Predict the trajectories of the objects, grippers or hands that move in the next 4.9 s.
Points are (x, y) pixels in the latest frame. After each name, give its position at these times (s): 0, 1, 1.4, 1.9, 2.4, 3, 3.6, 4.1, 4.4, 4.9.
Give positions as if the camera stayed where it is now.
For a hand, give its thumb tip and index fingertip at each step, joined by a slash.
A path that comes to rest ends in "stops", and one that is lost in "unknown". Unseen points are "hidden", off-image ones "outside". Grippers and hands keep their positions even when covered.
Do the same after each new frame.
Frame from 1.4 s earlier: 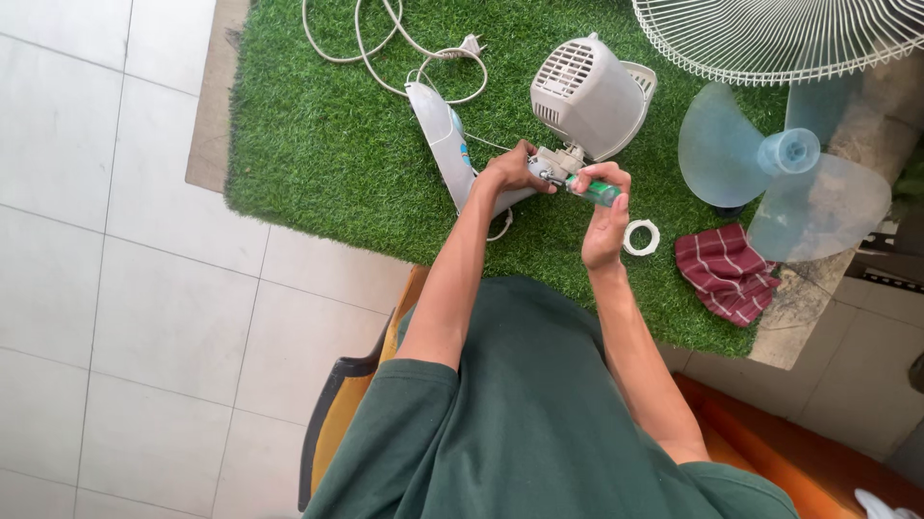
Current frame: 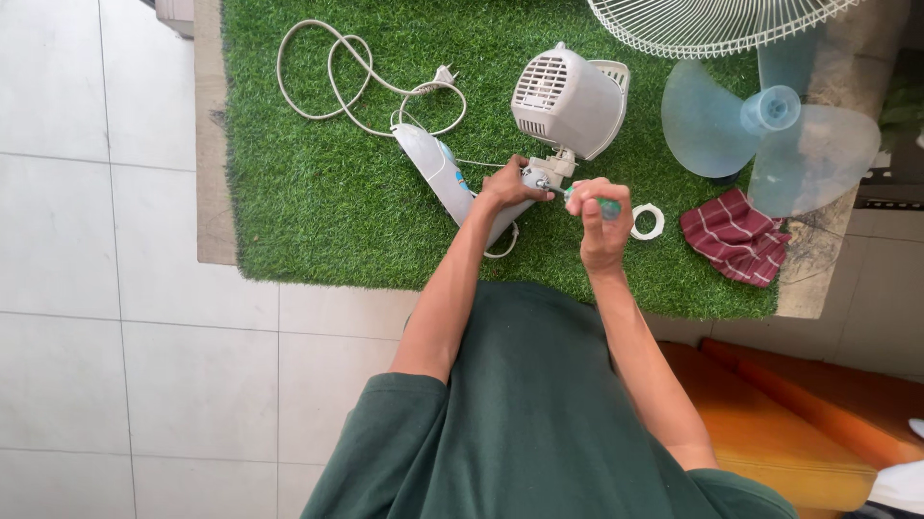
green-handled screwdriver: (591, 200) (599, 191) (592, 194) (595, 198) (591, 199) (601, 193) (604, 192) (592, 186) (581, 182) (582, 176)
left hand: (551, 200)/(525, 163) (542, 194)/(534, 162) (548, 176)/(534, 161) (542, 177)/(534, 165) (550, 179)/(534, 164) (544, 171)/(531, 165) (541, 175)/(529, 163) (519, 166)/(525, 153) (540, 183)/(551, 149) (555, 185)/(556, 171)
right hand: (589, 201)/(591, 190) (634, 205)/(606, 181) (603, 212)/(615, 190) (634, 212)/(601, 186) (602, 214)/(611, 192) (628, 207)/(620, 181) (641, 209)/(626, 172) (615, 201)/(598, 178) (581, 193)/(590, 171) (591, 187)/(588, 148)

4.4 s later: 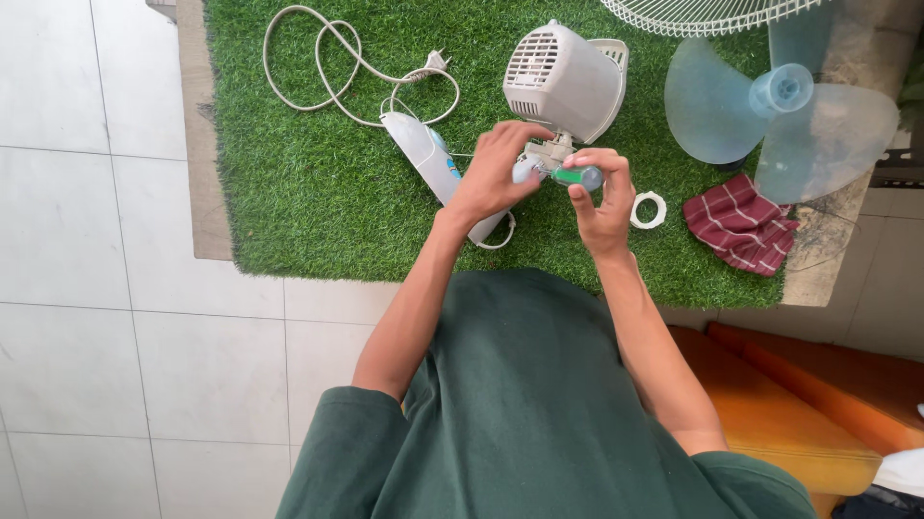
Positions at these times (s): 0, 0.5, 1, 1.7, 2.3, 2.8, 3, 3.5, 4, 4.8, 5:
green-handled screwdriver: (572, 176) (570, 173) (568, 170) (567, 171) (572, 170) (579, 174) (581, 174) (588, 173) (589, 176) stops
left hand: (532, 174)/(543, 138) (547, 177)/(548, 162) (560, 191)/(558, 151) (565, 191)/(570, 144) (565, 189)/(572, 150) (574, 189)/(569, 158) (580, 195)/(583, 158) (579, 190)/(582, 156) (582, 190)/(584, 157) (588, 197)/(593, 161) (586, 193)/(588, 154)
right hand: (570, 189)/(582, 164) (578, 184)/(577, 141) (568, 180)/(578, 150) (568, 182)/(583, 152) (572, 182)/(588, 151) (583, 189)/(589, 155) (580, 185)/(598, 157) (592, 186)/(603, 154) (593, 190)/(600, 156) stops

